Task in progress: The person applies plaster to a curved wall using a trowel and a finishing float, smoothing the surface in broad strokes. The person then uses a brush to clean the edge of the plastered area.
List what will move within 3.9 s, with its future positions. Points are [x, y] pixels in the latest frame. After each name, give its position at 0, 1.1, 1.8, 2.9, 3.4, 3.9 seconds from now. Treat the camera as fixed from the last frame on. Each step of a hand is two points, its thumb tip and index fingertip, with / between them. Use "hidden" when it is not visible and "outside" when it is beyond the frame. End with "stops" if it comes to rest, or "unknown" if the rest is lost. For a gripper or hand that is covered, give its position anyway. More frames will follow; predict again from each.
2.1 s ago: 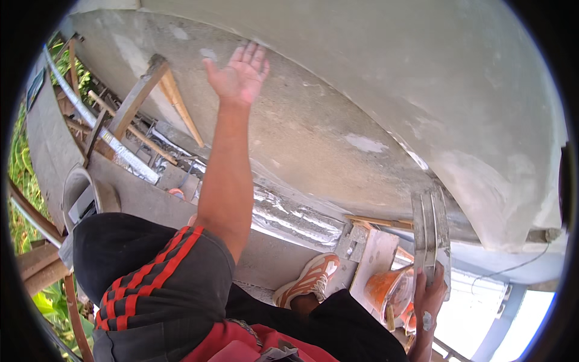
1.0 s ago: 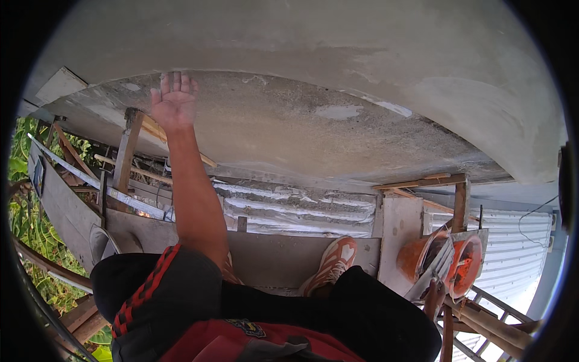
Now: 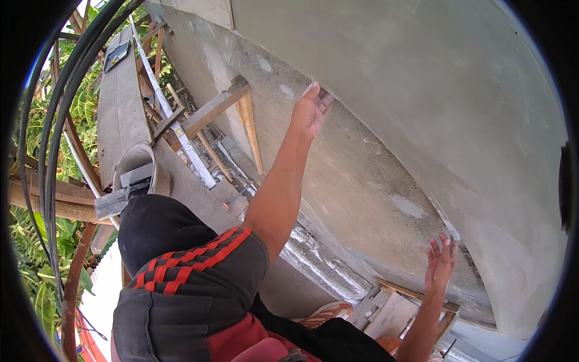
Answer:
long thin metal straightedge strip: [385, 147] [375, 134] [382, 139] [312, 145] [235, 123] [152, 140]
left hand: [317, 83]/[323, 82] [320, 83]/[326, 83] [335, 98]/[339, 97] [261, 115]/[269, 115] [167, 111]/[183, 104] [215, 78]/[227, 79]
right hand: [449, 240]/[451, 233] [455, 236]/[456, 232] [458, 249]/[459, 243] [402, 259]/[403, 248] [345, 205]/[343, 207] [198, 177]/[206, 163]

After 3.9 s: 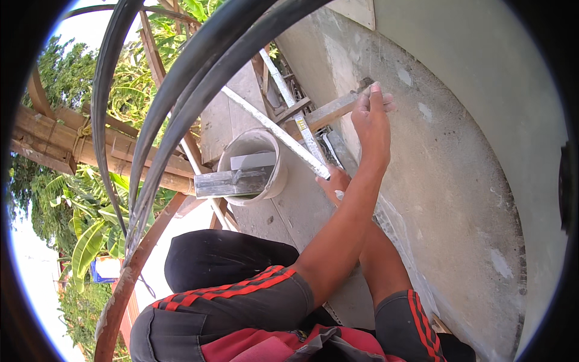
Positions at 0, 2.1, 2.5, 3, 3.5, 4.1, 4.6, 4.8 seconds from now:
left hand: [371, 86]/[379, 88] [442, 308]/[450, 289] [429, 304]/[431, 285] [432, 288]/[435, 277] [440, 259]/[441, 244] [443, 260]/[447, 243] [433, 251]/[448, 241] [419, 240]/[428, 228]
right hand: [319, 178]/[329, 165] outside [396, 353]/[397, 348] [397, 346]/[395, 343] outside outside unknown

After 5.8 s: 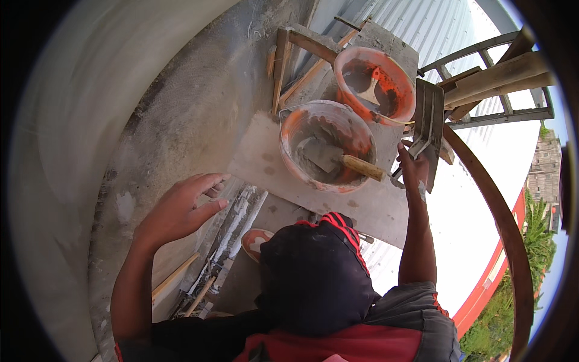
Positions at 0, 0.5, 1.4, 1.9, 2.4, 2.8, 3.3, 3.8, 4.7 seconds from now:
rectangular steel finishing float: [428, 131] [403, 131] [387, 153] [376, 138] [385, 123] [364, 120] [344, 44] [146, 209] [88, 241]
wooden-handled pointed trowel: [344, 160] [344, 160] [331, 146] [344, 128] [333, 133] [329, 117] [238, 151] [175, 319] [205, 323]
left hand: [224, 207]/[221, 180] [337, 163]/[337, 174] [320, 156]/[326, 153] [343, 139]/[347, 135] [322, 147]/[328, 137] [309, 130]/[327, 128] [215, 170]/[235, 154] [171, 333]/[174, 319] [206, 341]/[205, 326]
right hand: [399, 146]/[401, 145] [378, 165]/[385, 155] [398, 158]/[374, 148] [382, 148]/[361, 147] [394, 127]/[369, 126] [380, 132]/[377, 152] [384, 83]/[374, 69] [161, 220]/[150, 202] [105, 266]/[102, 248]

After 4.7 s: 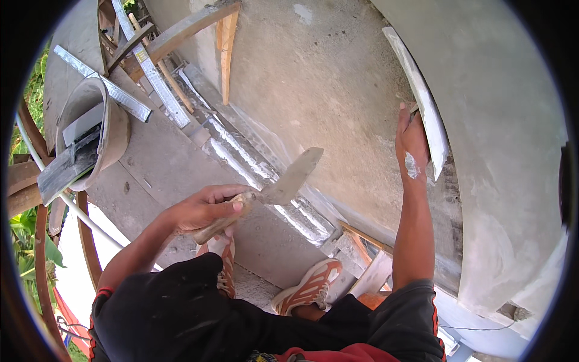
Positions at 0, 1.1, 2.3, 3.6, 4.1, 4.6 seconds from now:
rectangular steel finishing float: [422, 100] [440, 146] [438, 232] outside [377, 16] [399, 48]
wooden-handled pointed trowel: [256, 195] [275, 197] [285, 182] [221, 168] [226, 169] [232, 168]
left hand: [242, 205]/[253, 195] [257, 203]/[266, 194] [273, 187]/[278, 180] [203, 181]/[219, 170] [209, 182]/[225, 171] [216, 183]/[232, 174]
right hand: [400, 107]/[412, 117] [427, 154]/[435, 156] [427, 231]/[430, 231] [331, 4]/outside [352, 26]/[373, 32] [376, 58]/[392, 70]

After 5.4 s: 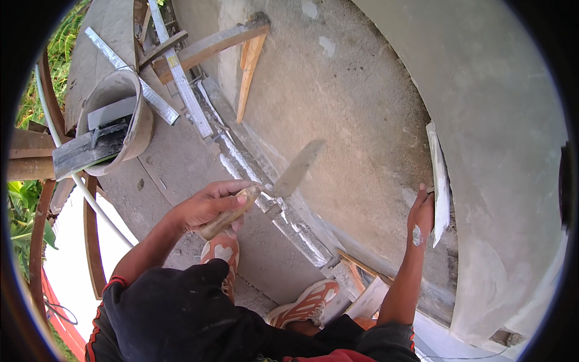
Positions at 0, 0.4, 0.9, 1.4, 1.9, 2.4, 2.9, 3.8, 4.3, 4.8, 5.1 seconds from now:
rectangular steel finishing float: [440, 183] [394, 125] [345, 5] [350, 4] [370, 28] [396, 66] [363, 67] [359, 16] [388, 56] [416, 113] [429, 154]
wooden-handled pointed trowel: [262, 189] [252, 187] [219, 180] [221, 177] [223, 178] [231, 179] [222, 177] [219, 176] [227, 180] [241, 185] [253, 189]
left hand: [246, 198]/[258, 191] [237, 196]/[250, 193] [203, 189]/[219, 183] [203, 187]/[219, 181] [206, 188]/[223, 180] [212, 189]/[229, 181] [203, 186]/[220, 180] [200, 186]/[216, 180] [207, 189]/[225, 182] [223, 195]/[240, 187] [236, 200]/[251, 191]
right hand: [420, 188]/[425, 199] [377, 137]/[384, 140] [320, 18]/[335, 19] [323, 10]/[341, 13] [344, 34]/[362, 42] [374, 77]/[386, 88] [346, 76]/[356, 78] [333, 22]/[347, 28] [363, 63]/[377, 74] [393, 120]/[405, 129] [410, 160]/[417, 167]

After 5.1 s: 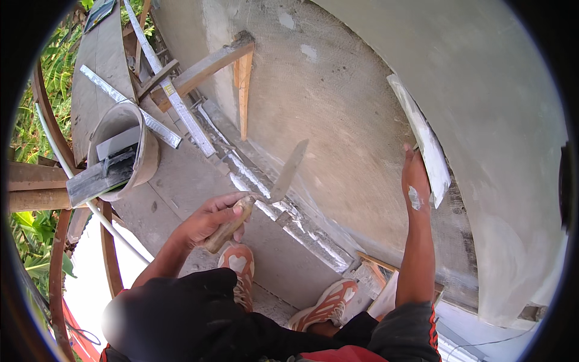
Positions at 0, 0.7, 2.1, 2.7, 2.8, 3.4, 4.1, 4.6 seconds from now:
rectangular steel finishing float: [424, 139] [450, 218] [386, 165] [338, 26] [325, 13] outside [306, 4] [312, 12]
wooden-handled pointed trowel: [257, 197] [281, 203] [271, 183] [245, 193] [236, 192] [217, 188] stops
left hand: [241, 209]/[256, 200] [267, 211]/[276, 202] [255, 193]/[266, 191] [232, 204]/[243, 196] [222, 203]/[234, 195] [202, 202]/[215, 193] stops
right hand: [407, 148]/[416, 154] [432, 224]/[438, 228] [378, 202]/[388, 197] [316, 44]/[333, 50] [302, 30]/[320, 37] [302, 9]/[320, 17] [283, 16]/[300, 22] [287, 24]/[306, 31]

